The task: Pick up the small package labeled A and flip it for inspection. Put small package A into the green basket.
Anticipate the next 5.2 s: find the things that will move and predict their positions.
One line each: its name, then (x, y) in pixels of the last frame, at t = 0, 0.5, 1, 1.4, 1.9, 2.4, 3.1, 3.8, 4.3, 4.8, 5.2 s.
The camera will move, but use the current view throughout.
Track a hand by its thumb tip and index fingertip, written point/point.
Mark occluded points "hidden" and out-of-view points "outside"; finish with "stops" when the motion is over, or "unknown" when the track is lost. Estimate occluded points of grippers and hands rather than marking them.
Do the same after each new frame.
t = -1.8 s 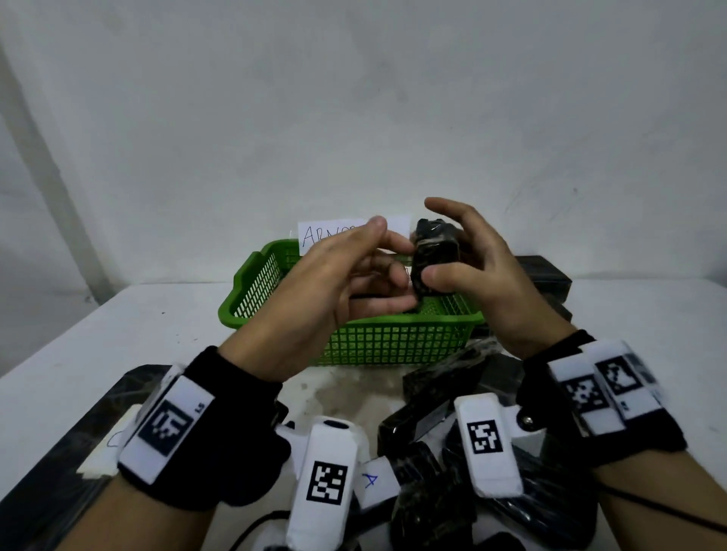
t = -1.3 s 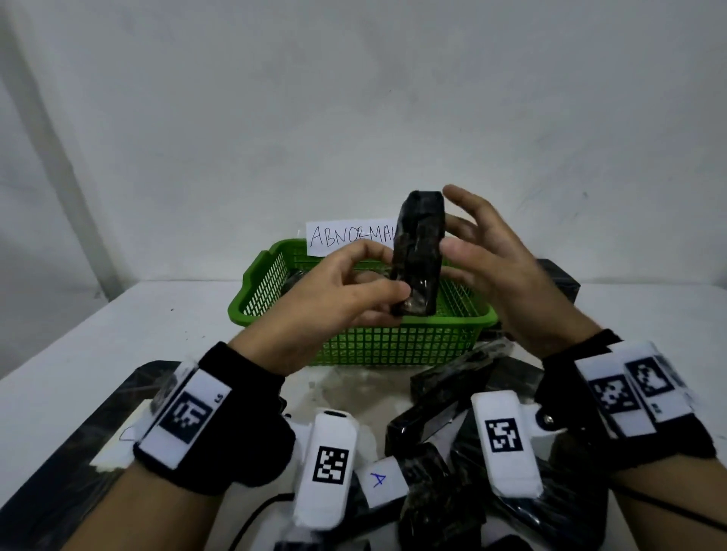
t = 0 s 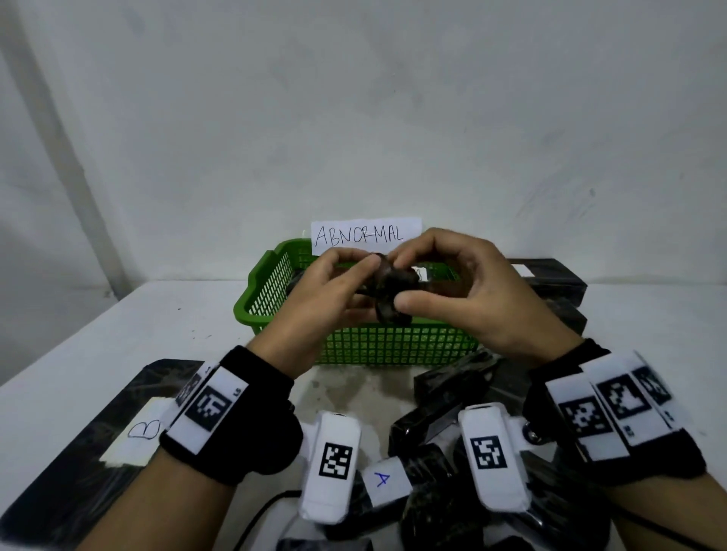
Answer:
small black package with cream A label: (393, 290) (415, 302) (403, 282) (412, 278) (396, 272) (350, 216) (310, 296) stops
left hand: (377, 260)/(375, 260) (399, 294)/(393, 254) (401, 279)/(376, 231) (422, 295)/(407, 225) (386, 283)/(382, 246) (328, 221)/(319, 195) (270, 241)/(280, 234) (260, 232)/(271, 226) (410, 414)/(383, 413) outside (343, 507)/(339, 526)
right hand: (398, 290)/(398, 265) (408, 295)/(407, 254) (408, 293)/(400, 251) (410, 278)/(404, 267) (411, 277)/(407, 258) (356, 245)/(362, 210) (323, 298)/(328, 283) (307, 281)/(315, 280) (407, 463)/(425, 433) (395, 509)/(400, 450) (392, 463)/(389, 431)

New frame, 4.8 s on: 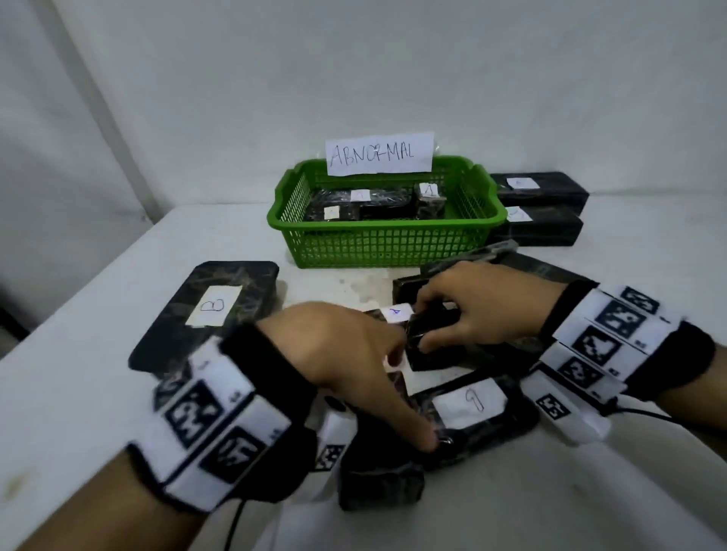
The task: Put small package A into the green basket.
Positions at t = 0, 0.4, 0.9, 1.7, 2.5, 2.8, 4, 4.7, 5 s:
thick black package with white A label: (383, 454) (383, 454) (370, 234) (439, 125) (423, 164) (420, 152) (407, 162) (411, 161) (414, 153)
left hand: (443, 436)/(410, 374) (374, 346)/(371, 361) (334, 204)/(350, 210) (415, 148)/(406, 128) (411, 172)/(398, 152) (409, 176)/(385, 124) (401, 159)/(386, 128) (402, 165)/(397, 140) (402, 161)/(405, 149)
right hand: (412, 350)/(414, 318) (411, 308)/(406, 302) (394, 211)/(376, 267) (446, 129)/(442, 123) (419, 165)/(429, 147) (429, 147)/(414, 153) (412, 173)/(426, 134) (418, 175)/(433, 131) (425, 169)/(438, 97)

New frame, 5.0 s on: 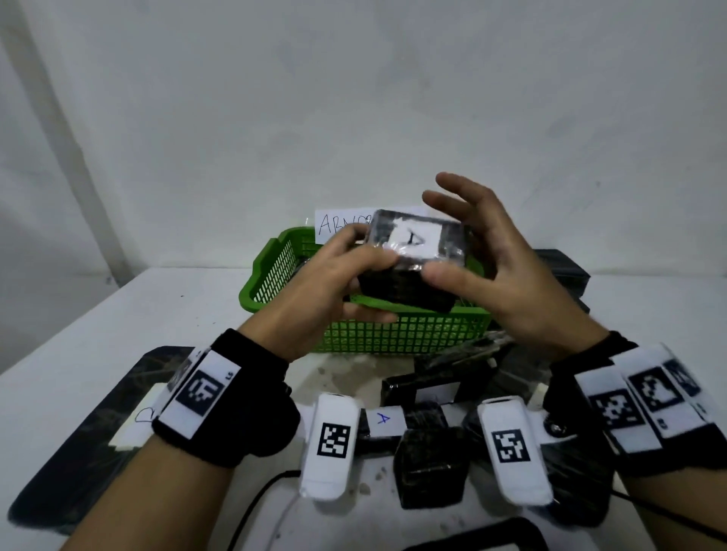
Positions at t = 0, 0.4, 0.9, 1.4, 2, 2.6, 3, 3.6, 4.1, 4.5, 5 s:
thick black package with white A label: (412, 259) (427, 261) (437, 257) (425, 258) (437, 276) (435, 267) (452, 267) (460, 253) (426, 248) (390, 246) (345, 240)
left hand: (396, 252)/(399, 235) (409, 258)/(399, 233) (404, 229)/(414, 233) (413, 260)/(407, 262) (419, 287)/(410, 236) (396, 229)/(417, 249) (423, 272)/(414, 227) (446, 297)/(434, 215) (399, 281)/(393, 226) (342, 238)/(359, 208) (328, 251)/(323, 239)
right hand: (423, 263)/(437, 184) (419, 272)/(433, 215) (417, 273)/(425, 219) (428, 288)/(432, 198) (447, 241)/(444, 216) (424, 289)/(441, 220) (443, 262)/(441, 233) (450, 273)/(433, 239) (451, 259)/(461, 192) (429, 252)/(431, 238) (332, 219)/(349, 197)

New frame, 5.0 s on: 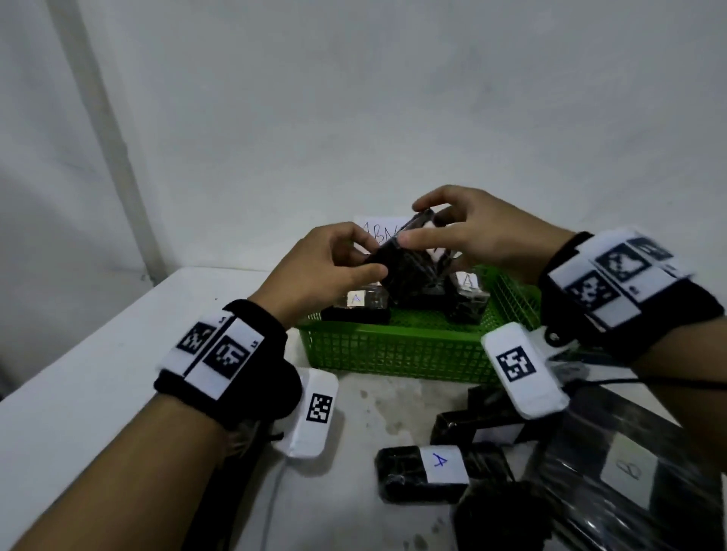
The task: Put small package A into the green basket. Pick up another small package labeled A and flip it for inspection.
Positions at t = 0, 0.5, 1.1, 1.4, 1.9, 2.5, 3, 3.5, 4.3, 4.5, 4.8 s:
thick black package with white A label: (415, 261) (356, 293) (346, 300) (337, 296) (337, 304) stops
slim black package with blue A label: (443, 471) (443, 471) (443, 471) (443, 471) (443, 471) (443, 471) (435, 466) (460, 269) (470, 275) (469, 279) (469, 282)
left hand: (384, 268)/(379, 255) (334, 239)/(335, 237) (326, 261)/(336, 256) (322, 264)/(335, 257) (318, 263)/(338, 261) (400, 321)/(424, 334) (413, 505)/(421, 453) (430, 273)/(434, 248) (461, 279)/(446, 251) (461, 281)/(444, 269) (462, 285)/(445, 274)
right hand: (394, 235)/(408, 209) (367, 285)/(384, 282) (374, 299)/(366, 269) (372, 308)/(343, 289) (383, 278)/(368, 266) (421, 398)/(433, 397) (456, 470)/(441, 410) (497, 248)/(493, 237) (492, 272)/(494, 253) (487, 275)/(490, 257) (484, 282)/(491, 273)

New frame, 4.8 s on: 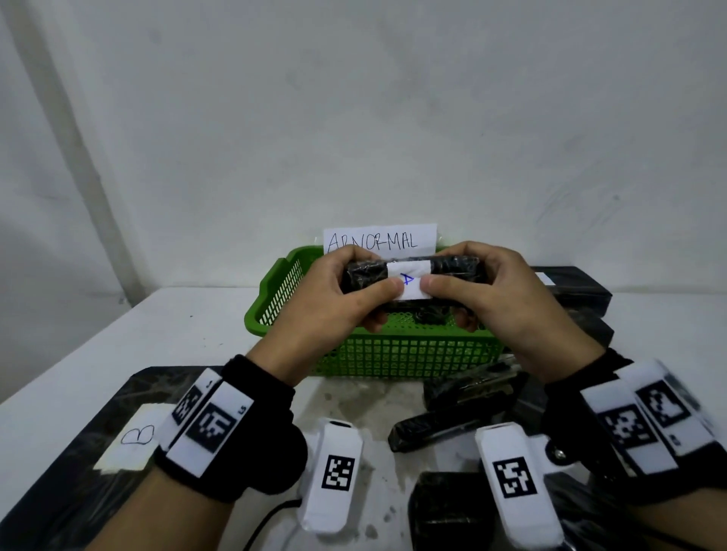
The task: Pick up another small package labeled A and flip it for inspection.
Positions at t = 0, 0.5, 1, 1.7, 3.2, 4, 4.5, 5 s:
slim black package with blue A label: (410, 281) (409, 280) (418, 277) (418, 280) (426, 288) (429, 284) (436, 291) (426, 285)
left hand: (400, 283)/(386, 274) (388, 263)/(390, 266) (400, 268)/(390, 256) (404, 282)/(396, 259) (387, 273)/(398, 276) (415, 284)/(419, 288) (425, 331)/(418, 286) (417, 327)/(413, 278)
right hand: (419, 278)/(428, 270) (432, 262)/(429, 267) (431, 270)/(445, 257) (429, 280)/(436, 261) (431, 280)/(452, 248) (408, 339)/(430, 225) (425, 284)/(436, 242) (462, 232)/(427, 249)

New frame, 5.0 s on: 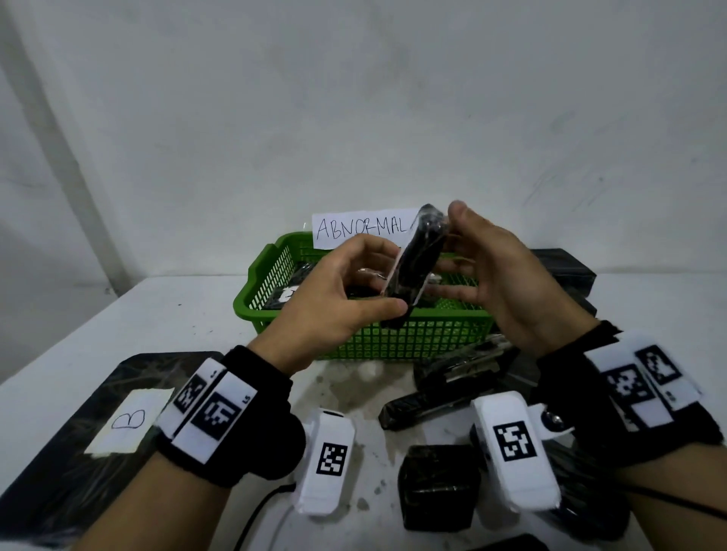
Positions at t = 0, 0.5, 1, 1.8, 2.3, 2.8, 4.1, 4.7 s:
slim black package with blue A label: (413, 265) (411, 259) (416, 272) (414, 258) (410, 272) (421, 277) (417, 255) (394, 256)
left hand: (405, 307)/(401, 258) (404, 281)/(403, 245) (410, 294)/(403, 260) (400, 306)/(403, 253) (389, 255)/(404, 268) (409, 307)/(410, 271) (405, 295)/(407, 249) (395, 283)/(399, 256)
right hand: (448, 210)/(414, 229) (407, 249)/(412, 236) (410, 246)/(417, 221) (436, 234)/(388, 257) (399, 307)/(414, 224) (414, 272)/(419, 215) (440, 228)/(383, 252) (403, 264)/(391, 276)

